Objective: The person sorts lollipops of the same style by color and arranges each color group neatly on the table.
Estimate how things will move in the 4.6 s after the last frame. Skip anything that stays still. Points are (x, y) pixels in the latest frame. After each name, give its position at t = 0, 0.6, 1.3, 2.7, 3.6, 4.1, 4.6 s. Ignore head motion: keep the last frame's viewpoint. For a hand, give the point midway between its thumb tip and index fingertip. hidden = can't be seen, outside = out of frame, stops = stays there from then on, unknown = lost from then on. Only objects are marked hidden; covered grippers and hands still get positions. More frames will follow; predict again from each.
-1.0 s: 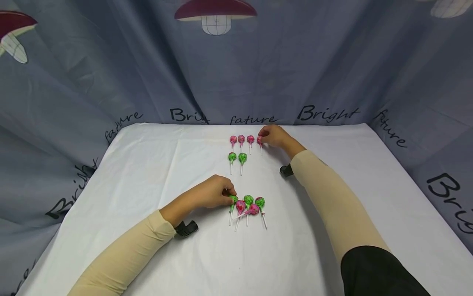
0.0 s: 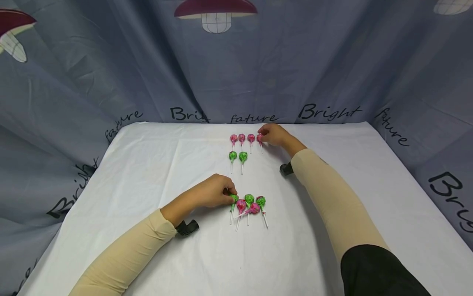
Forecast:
green lollipop: (234, 201) (235, 201) (235, 201) (237, 177) (254, 154) stops
left hand: (241, 200) (241, 200) (241, 201) (243, 177) (261, 153) stops
right hand: (265, 136) (267, 146) (263, 197) (268, 206) stops

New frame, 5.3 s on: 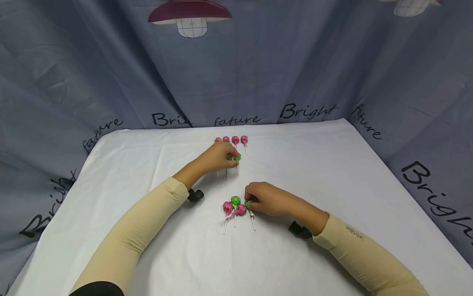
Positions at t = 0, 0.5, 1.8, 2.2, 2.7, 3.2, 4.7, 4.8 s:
green lollipop: (248, 206) (247, 206) (247, 167) (247, 158) stops
left hand: (244, 162) (235, 195) (231, 208) stops
right hand: (254, 206) (254, 206) (254, 166) (253, 156) (251, 155) (253, 155) (249, 196) (248, 201)

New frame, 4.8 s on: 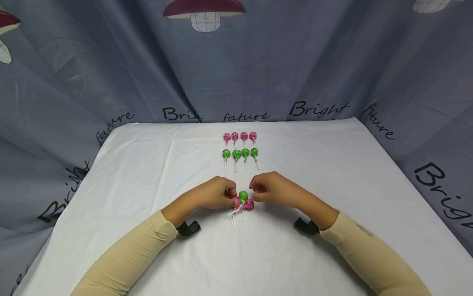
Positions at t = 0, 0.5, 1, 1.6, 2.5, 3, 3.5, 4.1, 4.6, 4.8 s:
pink lollipop: (236, 203) (236, 203) (236, 203) (236, 203) (236, 200) (240, 180) (257, 148) (262, 135) stops
left hand: (240, 203) (240, 203) (240, 203) (240, 204) (241, 199) (245, 180) (264, 147) (269, 133) stops
right hand: (257, 197) (254, 207) (257, 206) (258, 205) (261, 208) (258, 207) (260, 207) stops

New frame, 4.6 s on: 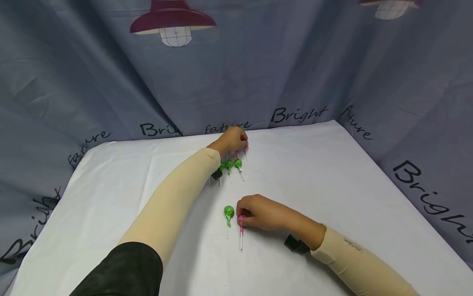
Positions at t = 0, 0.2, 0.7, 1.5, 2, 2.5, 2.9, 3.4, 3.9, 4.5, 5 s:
pink lollipop: (240, 220) (241, 221) (241, 220) (240, 220) (240, 220) (240, 220) (240, 220) (240, 221) (245, 204) (255, 159) (252, 144)
left hand: (254, 143) (254, 143) (252, 142) (242, 173) (237, 206) (236, 213) stops
right hand: (246, 222) (246, 223) (246, 222) (245, 221) (245, 221) (245, 221) (244, 221) (245, 222) (249, 204) (259, 158) (257, 142)

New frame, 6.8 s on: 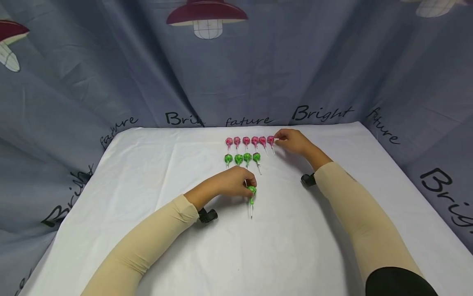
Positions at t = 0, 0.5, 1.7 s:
green lollipop: (252, 192) (256, 181) (269, 154)
left hand: (260, 194) (264, 182) (277, 153)
right hand: (281, 140) (285, 144) (295, 153)

